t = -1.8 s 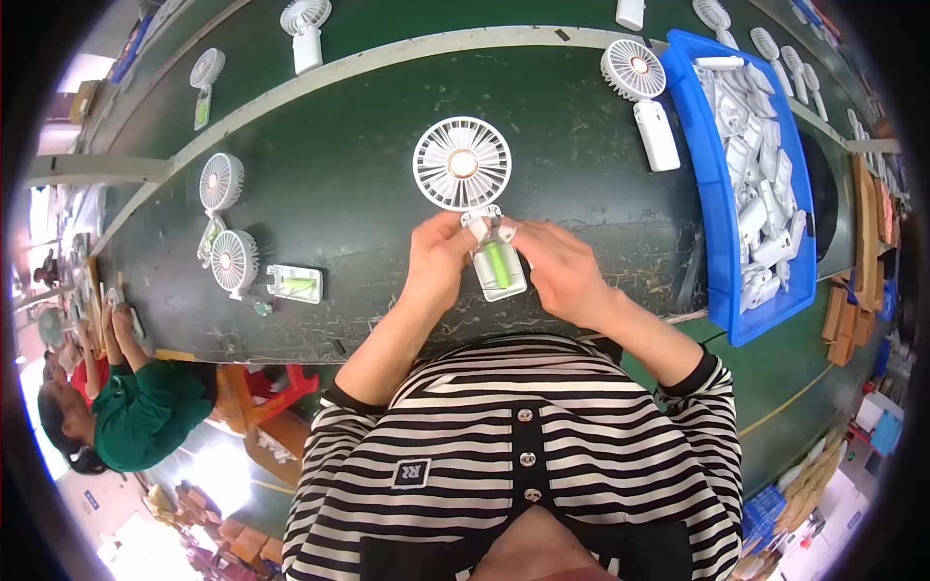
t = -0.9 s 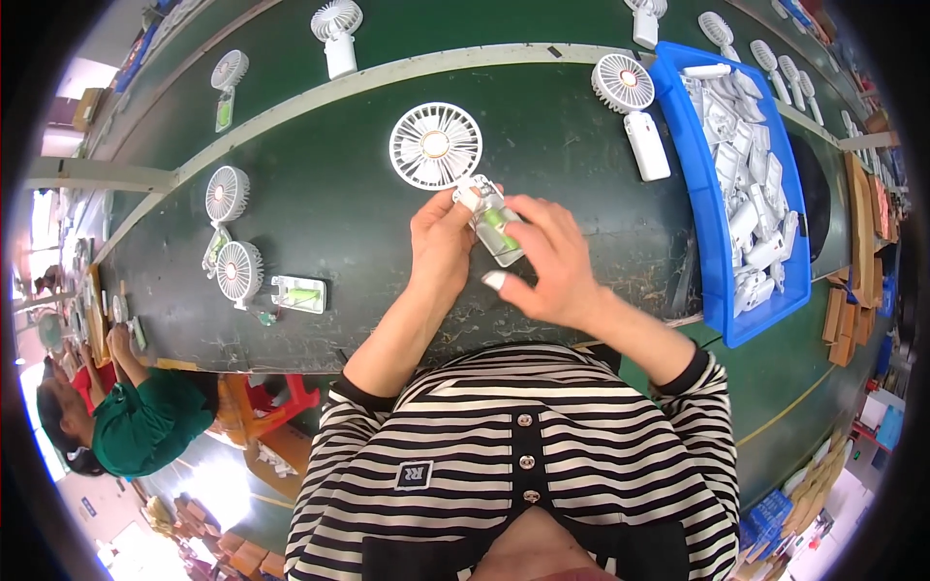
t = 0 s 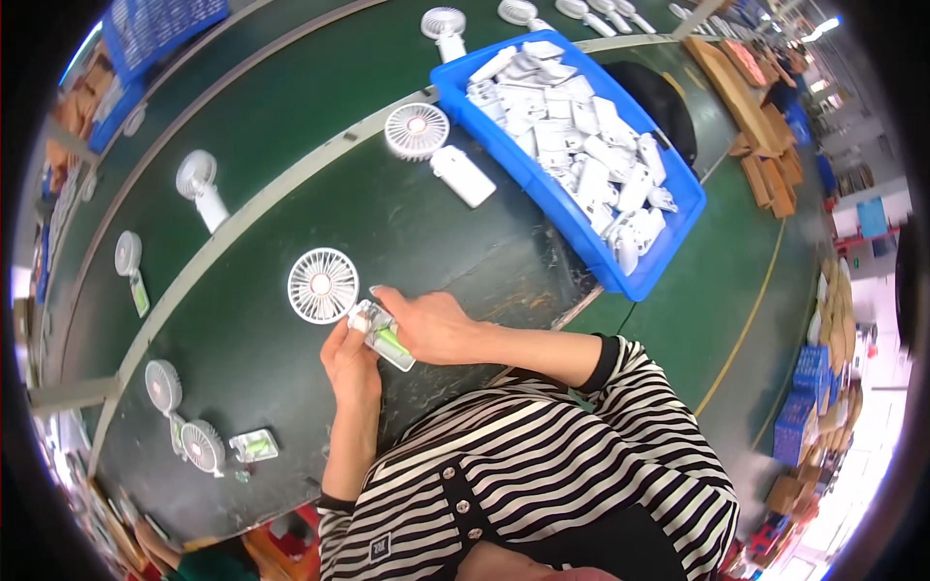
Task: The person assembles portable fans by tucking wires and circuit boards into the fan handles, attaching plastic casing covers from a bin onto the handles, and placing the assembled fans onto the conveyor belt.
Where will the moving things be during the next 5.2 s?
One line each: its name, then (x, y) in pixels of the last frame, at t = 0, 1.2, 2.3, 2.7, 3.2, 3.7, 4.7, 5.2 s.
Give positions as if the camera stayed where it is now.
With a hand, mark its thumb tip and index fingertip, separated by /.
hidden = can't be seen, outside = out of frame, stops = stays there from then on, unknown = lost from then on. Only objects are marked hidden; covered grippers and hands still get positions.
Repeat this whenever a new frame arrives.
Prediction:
white portable fan: (344, 305) (322, 331) (289, 349) (283, 352) (274, 358) (284, 354) (268, 354) (275, 350)
white plastic handle cover: hidden (605, 90) (292, 395) (300, 383) (303, 380) (313, 380) (305, 377) (308, 371)
left hand: (360, 317)/(364, 304) (363, 321)/(374, 313) (354, 313)/(378, 312) (341, 315)/(370, 305) (342, 314)/(374, 306) (368, 311)/(384, 308) (351, 325)/(365, 298) (358, 315)/(370, 298)
right hand: (401, 327)/(382, 291) (604, 97)/(615, 56) (415, 378)/(391, 333) (407, 369)/(384, 326) (406, 362)/(389, 317) (408, 364)/(391, 319) (380, 359)/(384, 330) (385, 347)/(383, 328)

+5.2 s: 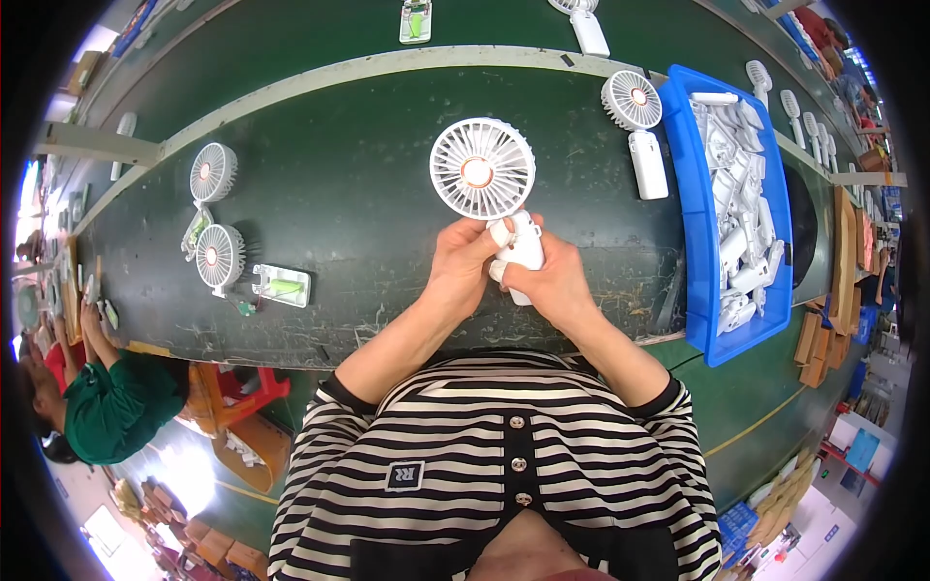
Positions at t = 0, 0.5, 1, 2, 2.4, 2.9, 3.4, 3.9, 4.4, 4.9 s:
white portable fan: (496, 208) (486, 212) (489, 205) outside stops
white plastic handle cover: (520, 256) (510, 260) (510, 253) (376, 22) stops
white portable fan: (221, 267) (221, 267) (221, 267) (221, 267) (221, 267) (255, 242) (510, 202) (565, 203) (534, 194) (529, 234)
left hand: (507, 222)/(521, 213) (518, 241)/(521, 209) (521, 234)/(521, 211) (435, 55)/(405, 33) (288, 192)/(228, 184) (294, 228)/(233, 218) (537, 230)/(510, 163) (456, 278)/(457, 219) (485, 283)/(493, 252) (492, 249)/(517, 238)
right hand: (500, 267)/(506, 248) (508, 271)/(507, 248) (505, 262)/(503, 245) (514, 181)/(519, 173) (517, 180)/(519, 168) (514, 182)/(515, 167) (534, 223)/(530, 183) (583, 225)/(577, 185) (597, 182)/(532, 159) (587, 213)/(530, 201)

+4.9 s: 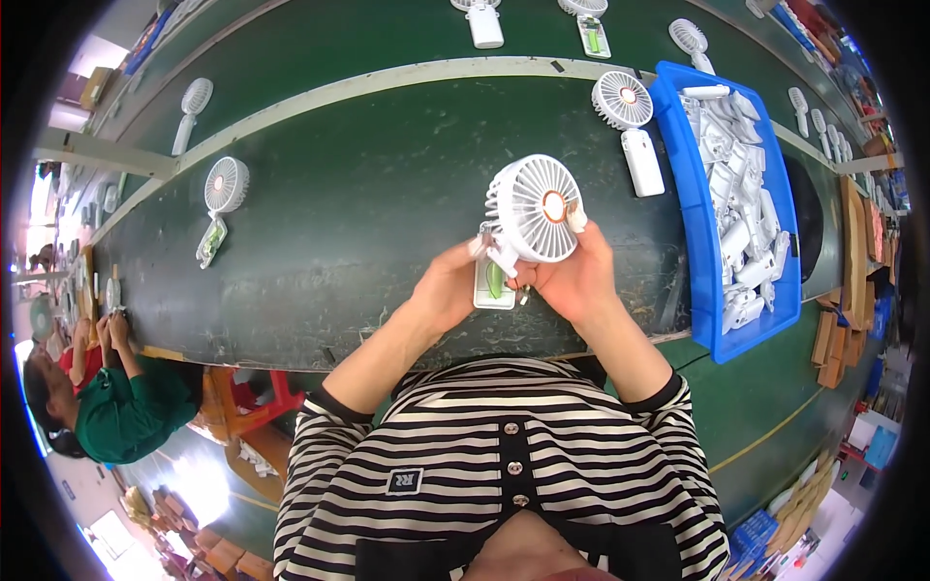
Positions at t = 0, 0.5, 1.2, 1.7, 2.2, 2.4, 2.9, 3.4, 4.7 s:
white portable fan: (520, 232) (517, 238) (514, 231) (491, 228) (494, 230) (487, 220) (494, 221) stops
left hand: (488, 250)/(513, 239) (517, 268)/(520, 248) (514, 249)/(513, 248) (487, 235)/(501, 245) (483, 237)/(500, 240) (475, 231)/(496, 229) (484, 231)/(503, 231) (473, 224)/(497, 223) (491, 243)/(504, 239)
right hand: (577, 210)/(523, 202) (544, 220)/(536, 183) (539, 210)/(525, 179) (518, 283)/(512, 266) (519, 291)/(516, 281) (521, 282)/(516, 276) (526, 263)/(522, 254) (530, 251)/(521, 236) (518, 263)/(514, 250)

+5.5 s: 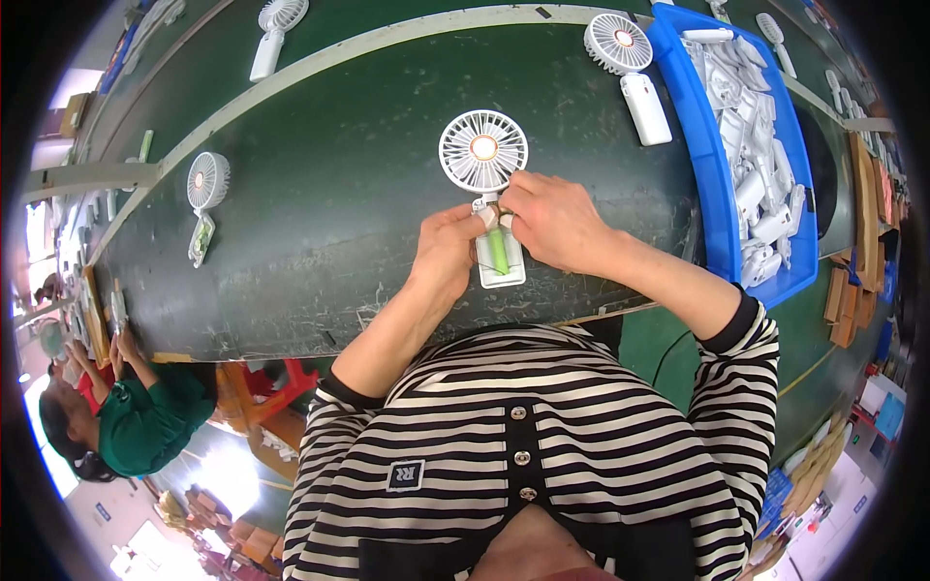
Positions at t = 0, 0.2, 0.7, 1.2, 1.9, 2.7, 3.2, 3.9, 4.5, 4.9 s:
white portable fan: (488, 189) (489, 187) (496, 179) (489, 185) (479, 178) (461, 164) (465, 173) (481, 172) (484, 186) (486, 185)
white plastic handle cover: hidden hidden hidden hidden hidden hidden hidden (749, 119) (524, 195) (545, 222)
left hand: (490, 210)/(501, 210) (490, 207)/(501, 209) (473, 206)/(495, 200) (489, 217)/(503, 205) (489, 192)/(500, 190) (479, 186)/(484, 171) (474, 187)/(487, 185) (491, 187)/(501, 184) (493, 205)/(505, 194) (496, 200)/(507, 196)
right hand: (520, 220)/(515, 213) (516, 217)/(515, 210) (531, 205)/(521, 197) (521, 217)/(520, 208) (517, 213)/(512, 193) (520, 213)/(524, 175) (646, 180)/(648, 158) (756, 139)/(768, 112) (538, 227)/(541, 174) (553, 252)/(567, 194)

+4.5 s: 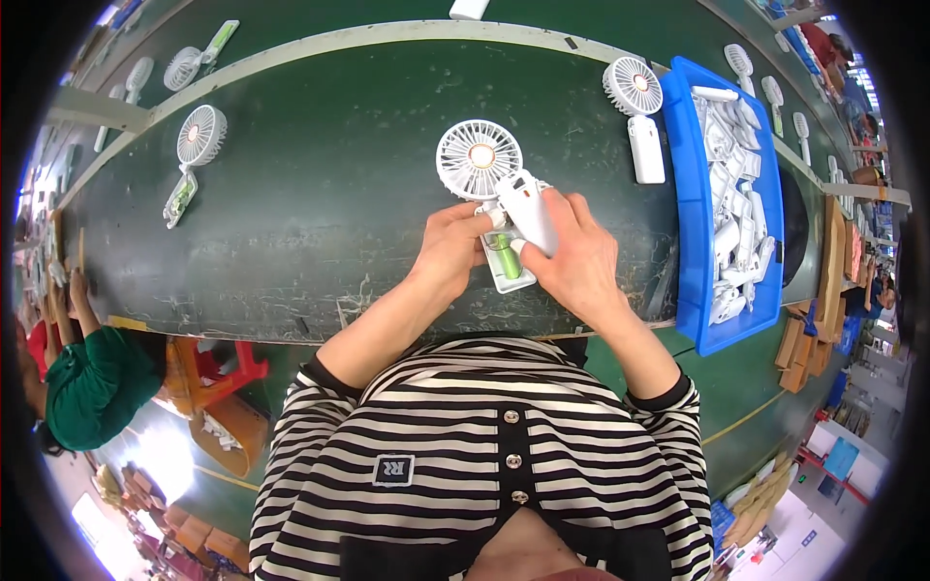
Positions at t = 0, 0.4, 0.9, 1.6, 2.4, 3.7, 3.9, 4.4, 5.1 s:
white portable fan: (487, 196) (479, 193) (475, 189) (478, 191) (488, 185) (505, 190) (513, 168) outside (680, 29)
white plastic handle cover: (527, 211) (543, 238) (500, 240) (496, 243) (513, 239) (525, 243) (532, 222) outside (690, 47)
white portable fan: (189, 65) (189, 65) (189, 65) (189, 65) (189, 65) (189, 65) (189, 65) (189, 65) outside
left hand: (493, 216)/(504, 208) (498, 211)/(507, 210) (478, 186)/(504, 199) (505, 203)/(515, 205) (502, 198)/(518, 195) (523, 224)/(528, 200) (521, 203)/(529, 187) (505, 170)/(505, 173) (508, 189)/(497, 197)
right hand: (536, 244)/(547, 193) (549, 269)/(572, 217) (511, 268)/(525, 215) (507, 269)/(525, 216) (508, 256)/(515, 235) (509, 252)/(503, 236) (510, 232)/(503, 216) (531, 42)/(542, 18) (315, 36)/outside

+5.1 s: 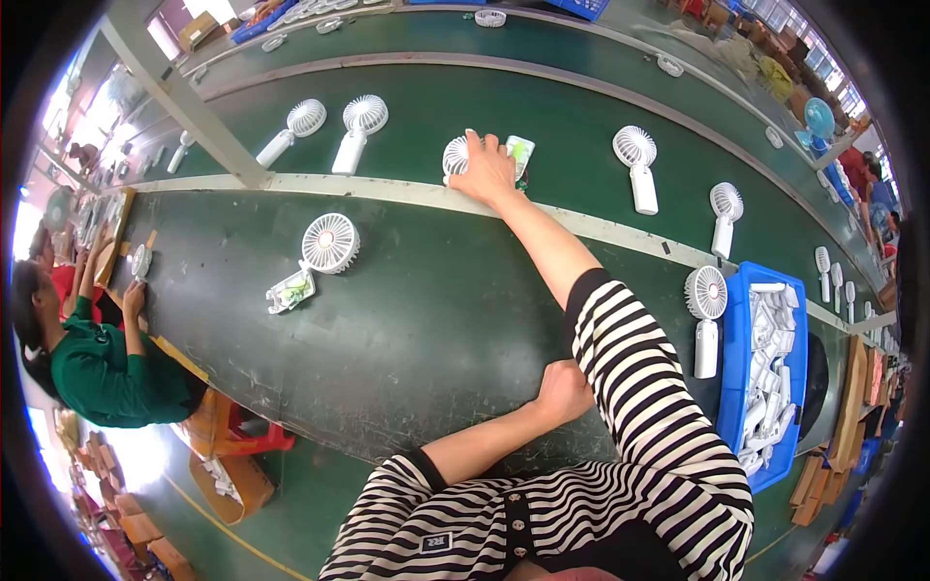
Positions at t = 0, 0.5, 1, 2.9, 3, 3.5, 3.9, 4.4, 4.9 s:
white portable fan: (468, 160) (647, 280) (697, 385) (630, 410) (624, 404) (620, 416) (618, 415) stops
left hand: (594, 375)/(584, 380) (606, 365)/(598, 364) (599, 382)/(628, 350) (604, 406)/(603, 399) (597, 395)/(599, 397) (586, 404)/(595, 412) (589, 402)/(599, 415) (586, 390)/(598, 389) (584, 391)/(597, 393)
right hand: (450, 181)/(473, 130) (672, 237)/(630, 207) (707, 356)/(669, 324) (629, 389)/(619, 368) (623, 393)/(622, 363) (605, 431)/(616, 419) (601, 444)/(613, 432) (602, 432)/(606, 433) (613, 424)/(616, 417)

